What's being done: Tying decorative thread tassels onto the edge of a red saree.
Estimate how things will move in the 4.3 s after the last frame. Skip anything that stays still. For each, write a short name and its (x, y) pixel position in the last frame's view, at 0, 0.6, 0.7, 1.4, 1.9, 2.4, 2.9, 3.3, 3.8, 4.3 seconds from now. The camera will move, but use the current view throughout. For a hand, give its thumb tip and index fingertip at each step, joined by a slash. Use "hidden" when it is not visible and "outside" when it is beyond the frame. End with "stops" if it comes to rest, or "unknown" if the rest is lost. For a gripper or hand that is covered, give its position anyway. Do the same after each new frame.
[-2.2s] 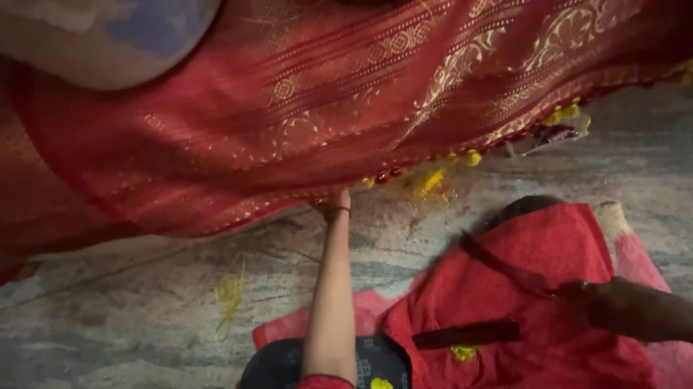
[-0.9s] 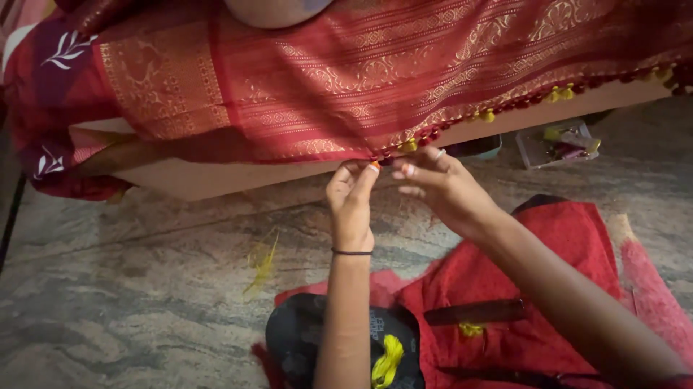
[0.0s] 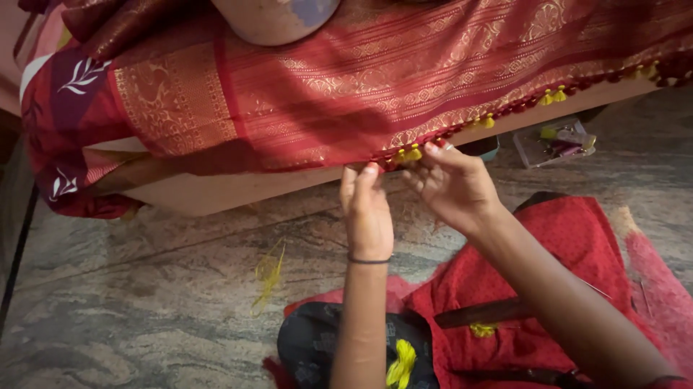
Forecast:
red saree with gold pattern: (352, 97) (361, 94) (361, 93) (375, 92) (379, 98) (364, 105) (357, 98) stops
dark red thread bundle with needle: (520, 261) (520, 261) (520, 261) (520, 261) (520, 261) (520, 261) (511, 249) (461, 225) (395, 193) (394, 195)
left hand: (368, 169)/(370, 151) (369, 161)/(387, 153) (381, 162)/(390, 156) (404, 162)/(405, 153) (385, 168)/(406, 155) (409, 176)/(416, 175) (350, 169)/(350, 164) (366, 170)/(362, 152) (362, 169)/(351, 161) (361, 169)/(344, 168)
right hand: (430, 151)/(423, 146) (433, 143)/(427, 138) (429, 145)/(427, 139) (441, 152)/(440, 142) (473, 218)/(480, 213) (594, 309)/(585, 303) (540, 277)/(525, 266) (396, 200)/(394, 192) (380, 185)/(377, 182) (382, 184)/(379, 181)

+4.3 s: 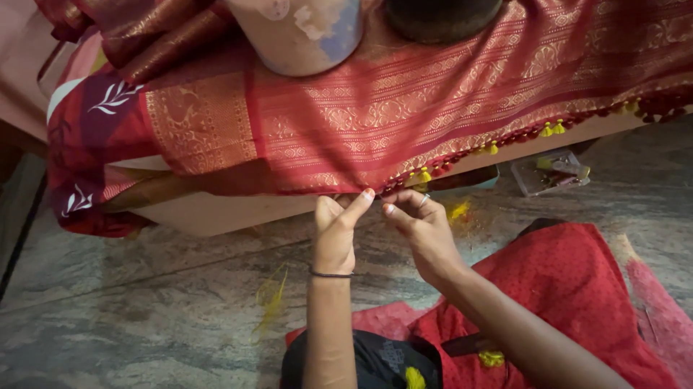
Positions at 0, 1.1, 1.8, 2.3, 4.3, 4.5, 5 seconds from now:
red saree with gold pattern: (363, 123) (369, 121) (362, 115) (376, 111) (368, 122) (369, 117) (369, 116)
dark red thread bundle with needle: (392, 216) (385, 212) (387, 215) (404, 218) (394, 115) (418, 230) (386, 243)
left hand: (368, 194)/(350, 193) (364, 176)/(374, 178) (361, 178)/(375, 196) (390, 182)/(404, 174) (383, 191)/(383, 176) (380, 191)/(371, 190) (377, 192)/(363, 198)
right hand: (387, 208)/(384, 206) (383, 193)/(379, 186) (378, 192)/(373, 190) (395, 154)/(395, 148) outside/(500, 27) (467, 223)/(475, 236) (393, 218)/(389, 241)

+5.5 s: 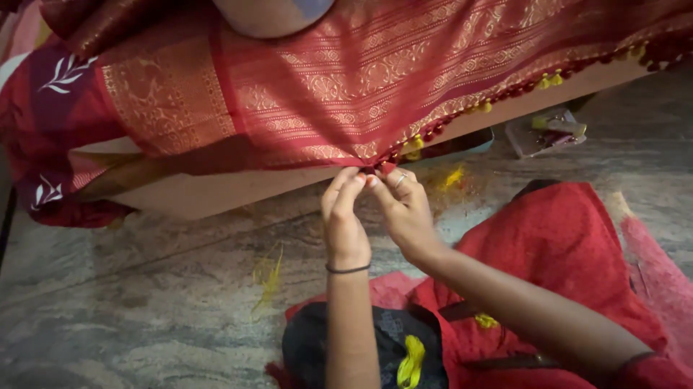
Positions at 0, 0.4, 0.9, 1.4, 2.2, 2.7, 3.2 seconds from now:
red saree with gold pattern: (341, 92) (339, 115) (332, 105) (334, 91) (338, 80) stops
dark red thread bundle with needle: (368, 175) (372, 195) (381, 197) (371, 193) (366, 172) (369, 189) (366, 182)
dark brown comb: (463, 310) (463, 310) (472, 313) (447, 279) (397, 163) (368, 167) (416, 183)
left hand: (356, 183)/(357, 166) (364, 170)/(368, 181) (360, 167)/(372, 166) (355, 160)/(367, 161) (354, 153)/(365, 155) stops
right hand: (371, 183)/(367, 183) (410, 221)/(412, 205) (473, 320)/(460, 306) (430, 254)/(425, 246) (409, 200)/(398, 175) (420, 173)/(392, 158) (420, 176)/(417, 167)

